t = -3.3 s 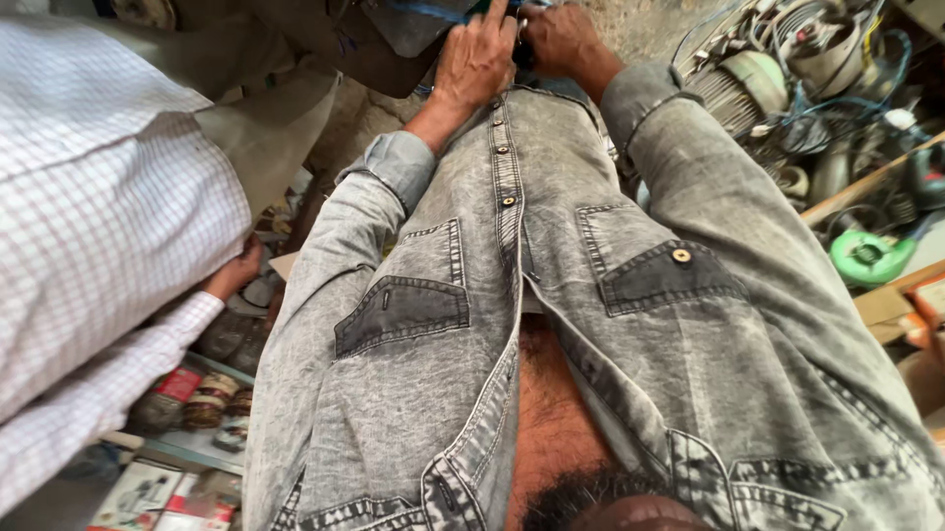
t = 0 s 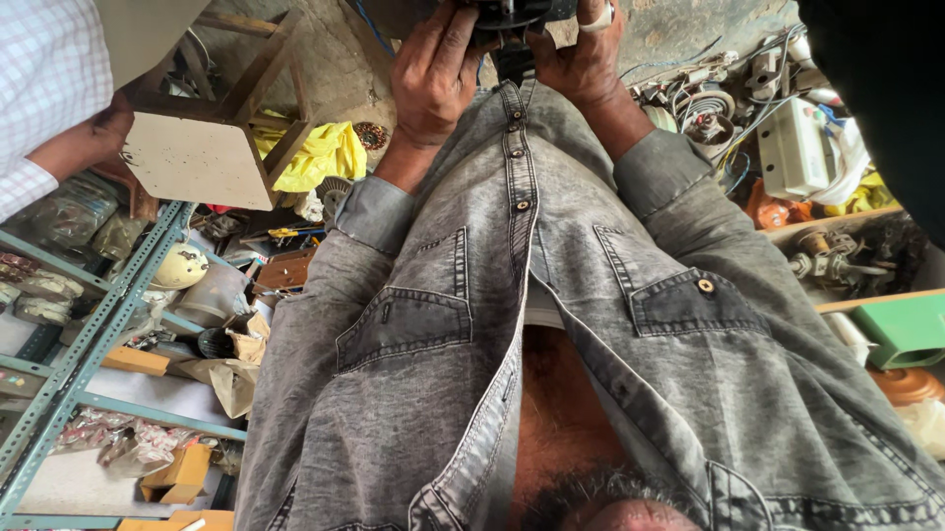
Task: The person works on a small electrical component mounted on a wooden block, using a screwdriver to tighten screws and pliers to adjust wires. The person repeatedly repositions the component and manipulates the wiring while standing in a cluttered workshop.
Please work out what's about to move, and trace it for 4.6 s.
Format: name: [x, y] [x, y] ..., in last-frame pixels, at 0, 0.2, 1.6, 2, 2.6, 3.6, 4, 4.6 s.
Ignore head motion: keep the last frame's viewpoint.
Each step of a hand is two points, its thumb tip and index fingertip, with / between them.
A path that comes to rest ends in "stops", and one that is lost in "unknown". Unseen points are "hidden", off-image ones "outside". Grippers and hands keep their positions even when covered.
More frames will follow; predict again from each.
electric pump motor with wooden casing and blue wires: [509, 9] outside outside outside outside outside outside outside
left hand: [480, 39]/[468, 5] [483, 27]/outside [388, 41]/[401, 61] [417, 18]/[425, 10] outside [482, 18]/[486, 3] [488, 10]/outside [484, 15]/[487, 15]

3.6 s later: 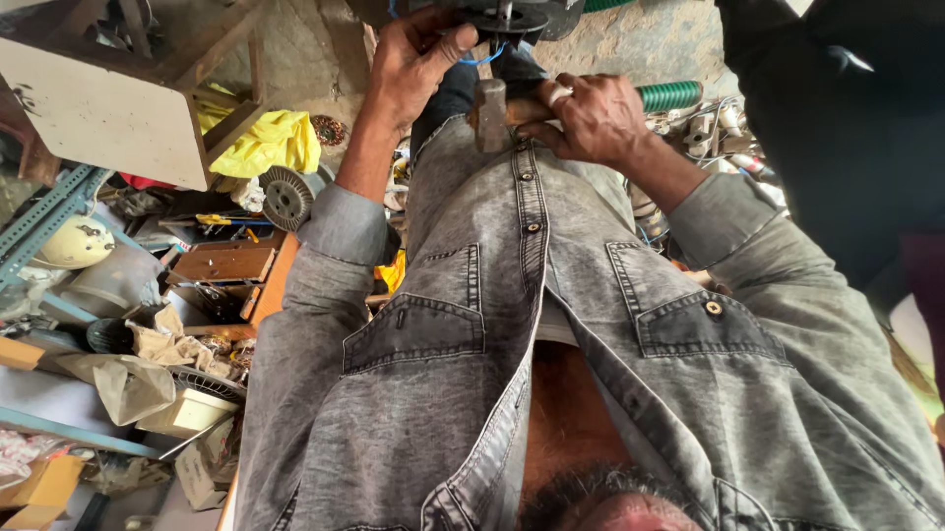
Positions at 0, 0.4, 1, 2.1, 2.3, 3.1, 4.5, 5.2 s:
electric pump motor with wooden casing and blue wires: [505, 12] [519, 13] [514, 24] [515, 16] [515, 17] [512, 6] outside outside
hammer with green ribbed handle: [569, 106] [576, 103] [577, 100] [570, 79] [578, 69] [558, 100] [554, 75] [573, 58]
left hand: [468, 43]/[473, 30] [475, 36]/[478, 18] [471, 40]/[472, 41] [465, 24]/[464, 23] [468, 16]/[463, 21] [463, 5]/[459, 20] outside outside
right hand: [522, 131]/[552, 94] [526, 118]/[552, 90] [531, 116]/[560, 85] [528, 97]/[558, 76] [527, 99]/[560, 74] [513, 106]/[542, 83] [516, 80]/[542, 65] [522, 69]/[552, 45]

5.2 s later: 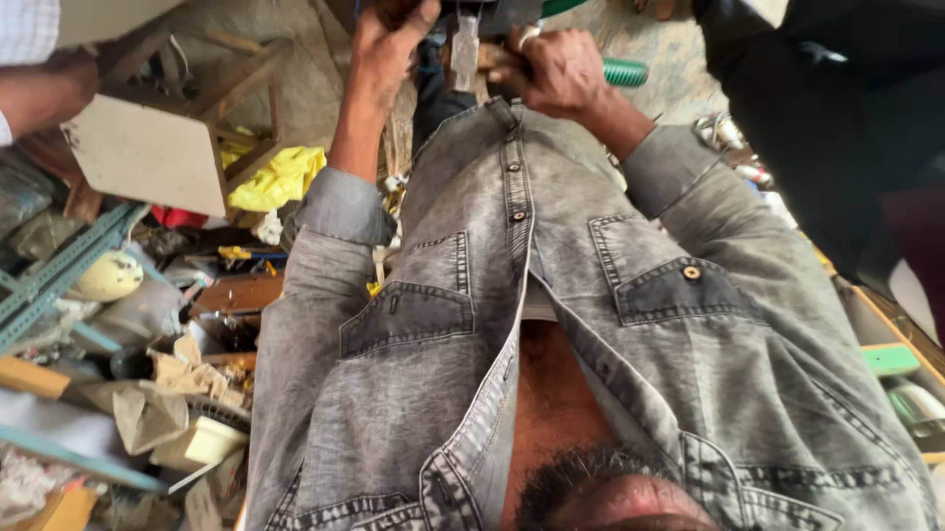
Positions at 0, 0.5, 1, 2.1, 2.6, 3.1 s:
electric pump motor with wooden casing and blue wires: [475, 7] outside [485, 24] outside outside outside
left hand: [435, 0]/[436, 7] [410, 60]/[423, 39] [465, 27]/outside outside outside outside

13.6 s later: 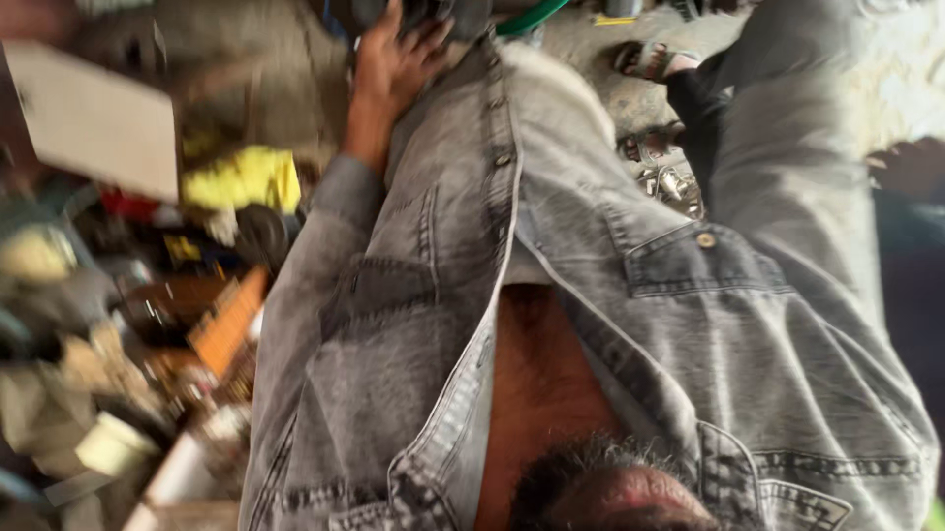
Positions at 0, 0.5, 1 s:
electric pump motor with wooden casing and blue wires: [428, 12] [459, 34] [558, 3]
left hand: outside [449, 1]/outside outside

